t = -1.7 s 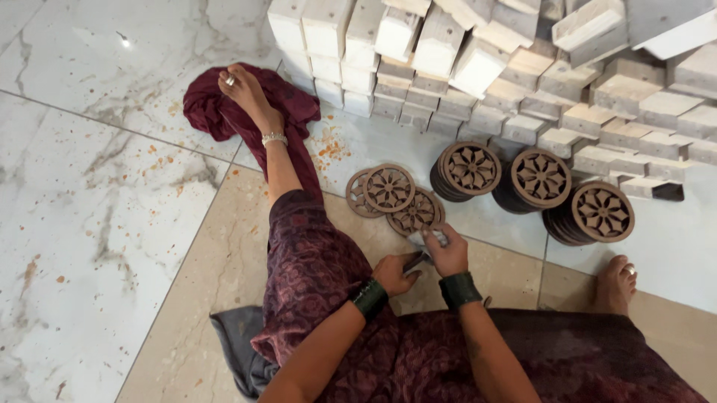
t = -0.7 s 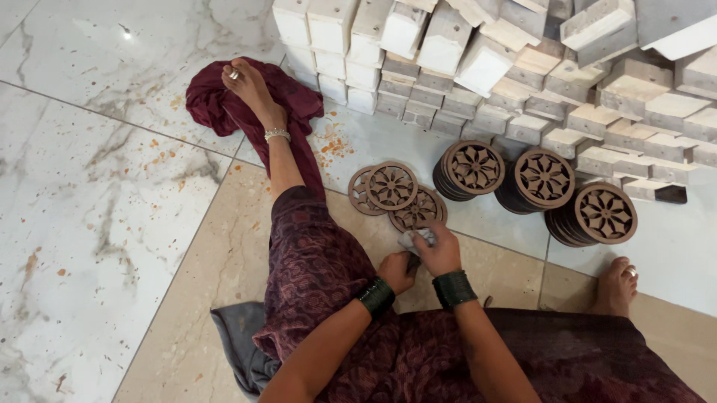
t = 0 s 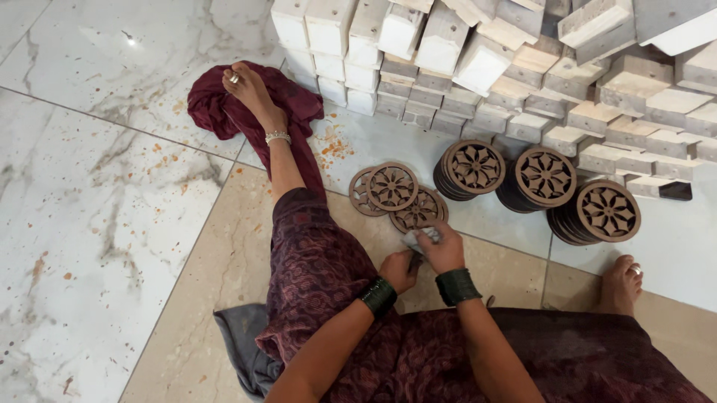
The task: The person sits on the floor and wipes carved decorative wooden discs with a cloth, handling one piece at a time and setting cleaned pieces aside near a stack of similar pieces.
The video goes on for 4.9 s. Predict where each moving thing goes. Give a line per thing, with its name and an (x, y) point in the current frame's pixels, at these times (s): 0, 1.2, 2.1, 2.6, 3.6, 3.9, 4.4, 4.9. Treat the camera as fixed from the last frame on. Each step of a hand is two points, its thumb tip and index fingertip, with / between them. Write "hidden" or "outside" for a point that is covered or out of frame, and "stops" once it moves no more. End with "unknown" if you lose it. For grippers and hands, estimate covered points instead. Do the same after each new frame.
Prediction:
grey wiping cloth: (420, 238) (431, 241) (420, 239) (438, 246) (432, 240) (432, 241) (421, 236) (416, 241)
left hand: (419, 261)/(418, 257) (421, 282)/(424, 257) (421, 266)/(423, 259) (427, 275)/(432, 248) (428, 276)/(428, 252) (423, 269)/(430, 248) (424, 262)/(427, 256) (425, 271)/(424, 264)
right hand: (416, 232)/(424, 225) (427, 230)/(432, 228) (420, 231)/(425, 227) (445, 224)/(445, 225) (433, 228)/(437, 227) (437, 227)/(439, 227) (423, 229)/(429, 224) (416, 233)/(423, 228)

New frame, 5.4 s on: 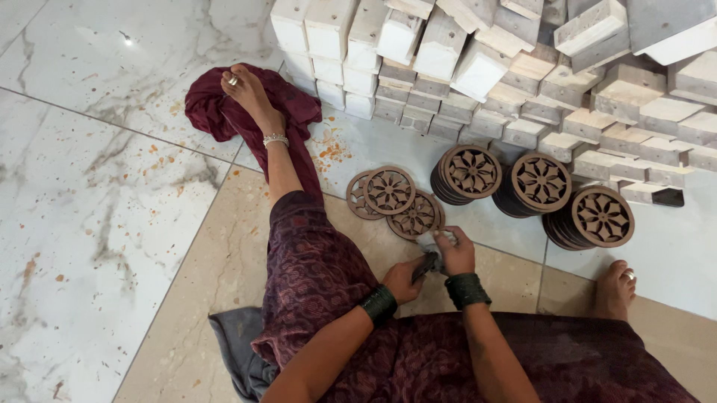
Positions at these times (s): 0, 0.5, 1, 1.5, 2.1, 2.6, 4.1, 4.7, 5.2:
grey wiping cloth: (432, 246) (427, 241) (413, 244) (421, 242) (430, 243) (414, 241) (432, 250) (428, 245) (422, 236)
left hand: (423, 277)/(429, 255) (425, 272)/(430, 256) (422, 273)/(415, 273) (421, 274)/(419, 266) (425, 274)/(428, 251) (419, 265)/(414, 262) (416, 267)/(430, 239) (418, 269)/(431, 240) (409, 269)/(419, 231)
right hand: (435, 231)/(439, 231) (427, 232)/(433, 230) (413, 236)/(417, 231) (423, 233)/(426, 231) (434, 230)/(436, 230) (413, 236)/(419, 231) (441, 226)/(438, 224) (438, 227)/(435, 227) (429, 227)/(430, 225)

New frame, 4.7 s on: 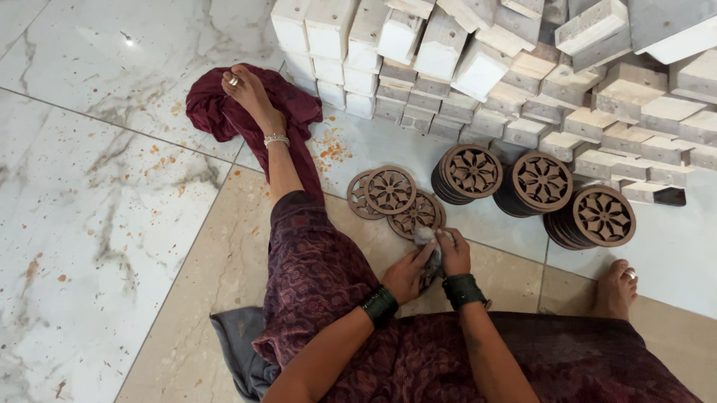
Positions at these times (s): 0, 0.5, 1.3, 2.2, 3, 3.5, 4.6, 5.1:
left hand: (418, 269)/(432, 239) (410, 268)/(419, 231) (416, 267)/(433, 243) (413, 266)/(425, 237) (414, 267)/(425, 239) (412, 266)/(420, 238) (421, 268)/(428, 244) (418, 265)/(425, 241)

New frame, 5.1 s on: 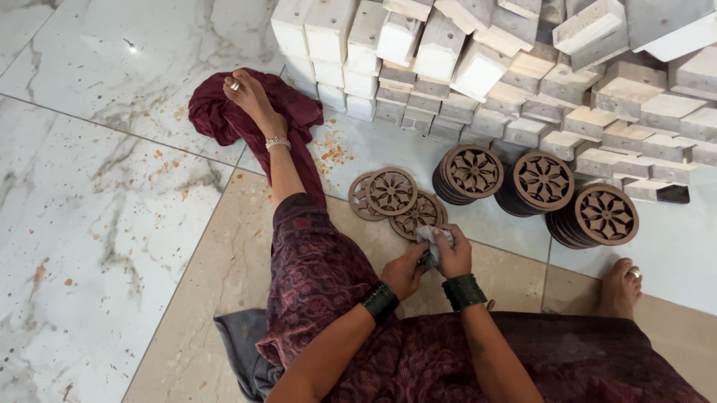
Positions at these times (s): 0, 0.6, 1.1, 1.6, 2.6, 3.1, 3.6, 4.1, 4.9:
grey wiping cloth: (431, 241) (431, 242) (431, 242) (430, 241) (438, 249) (436, 253) (453, 268) stops
carved wooden disc: (423, 262) (424, 263) (424, 264) (425, 263) (429, 258) (413, 255) (409, 254) (428, 237) (426, 220)
left hand: (421, 266)/(427, 242) (419, 270)/(427, 240) (419, 268)/(428, 241) (424, 272)/(422, 239) (421, 265)/(429, 250) (410, 238)/(404, 224) (405, 233)/(402, 222) (414, 243)/(408, 232) (416, 282)/(414, 260)
right hand: (436, 228)/(436, 229) (436, 228)/(435, 229) (438, 228)/(437, 229) (431, 233)/(437, 231) (447, 235)/(450, 232) (419, 262)/(428, 226) (401, 281)/(407, 234) (417, 260)/(428, 218) (421, 251)/(427, 207)

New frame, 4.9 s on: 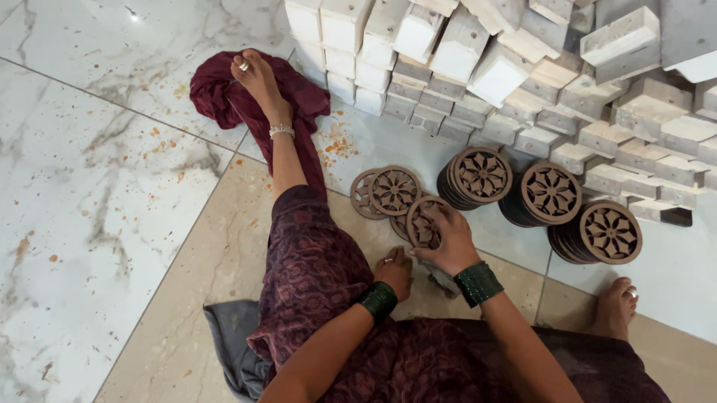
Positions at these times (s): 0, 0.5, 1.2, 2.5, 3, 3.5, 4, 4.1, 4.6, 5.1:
grey wiping cloth: (444, 282) (444, 282) (444, 282) (444, 282) (444, 282) (444, 282) (459, 274) (462, 271) (454, 256) (407, 250)
carved wooden disc: (427, 223) (478, 176) stops
carved wooden disc: (394, 190) (394, 190) (404, 206) (412, 240) (391, 243) (387, 244) (397, 254) (399, 255) (395, 252) (394, 260)
left hand: (409, 281)/(408, 259) (415, 281)/(414, 264) (420, 287)/(415, 276) (403, 246)/(391, 224) (392, 250)/(386, 237) (389, 245)/(383, 234) (398, 257)/(394, 247) (400, 258)/(394, 247) (397, 253)/(392, 241) (399, 262)/(395, 254)
right hand: (417, 252)/(428, 208) (449, 199)/(465, 165) (403, 240)/(400, 219) (434, 236)/(429, 228) (406, 250)/(399, 250) (416, 257)/(420, 242) (447, 265)/(461, 240) (454, 270)/(460, 245) (442, 259)/(447, 237) (406, 250)/(407, 232)

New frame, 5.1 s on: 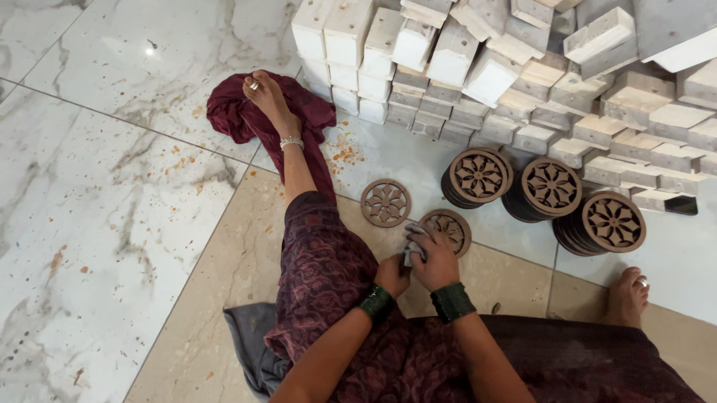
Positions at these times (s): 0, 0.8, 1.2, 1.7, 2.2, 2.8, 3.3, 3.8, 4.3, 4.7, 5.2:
grey wiping cloth: (414, 243) (449, 247) (431, 244) (421, 248) (419, 250) (432, 246) (443, 254) (440, 251) (428, 246) (433, 247) (443, 252)
carved wooden disc: (404, 263) (428, 264) (414, 265) (410, 267) (409, 268) (413, 267) (420, 264) (420, 266) (416, 270) (414, 267) (420, 266)
left hand: (410, 266)/(406, 259) (415, 278)/(428, 259) (411, 271)/(418, 253) (411, 270)/(415, 255) (407, 274)/(414, 256) (411, 274)/(420, 257) stops
right hand: (416, 253)/(415, 235) (446, 243)/(451, 236) (428, 245)/(434, 235) (419, 250)/(425, 235) (422, 253)/(426, 238) (431, 249)/(436, 236) (440, 247)/(443, 244) (438, 244)/(442, 243) (425, 247)/(432, 237) (431, 246)/(438, 237) (439, 242)/(448, 238)

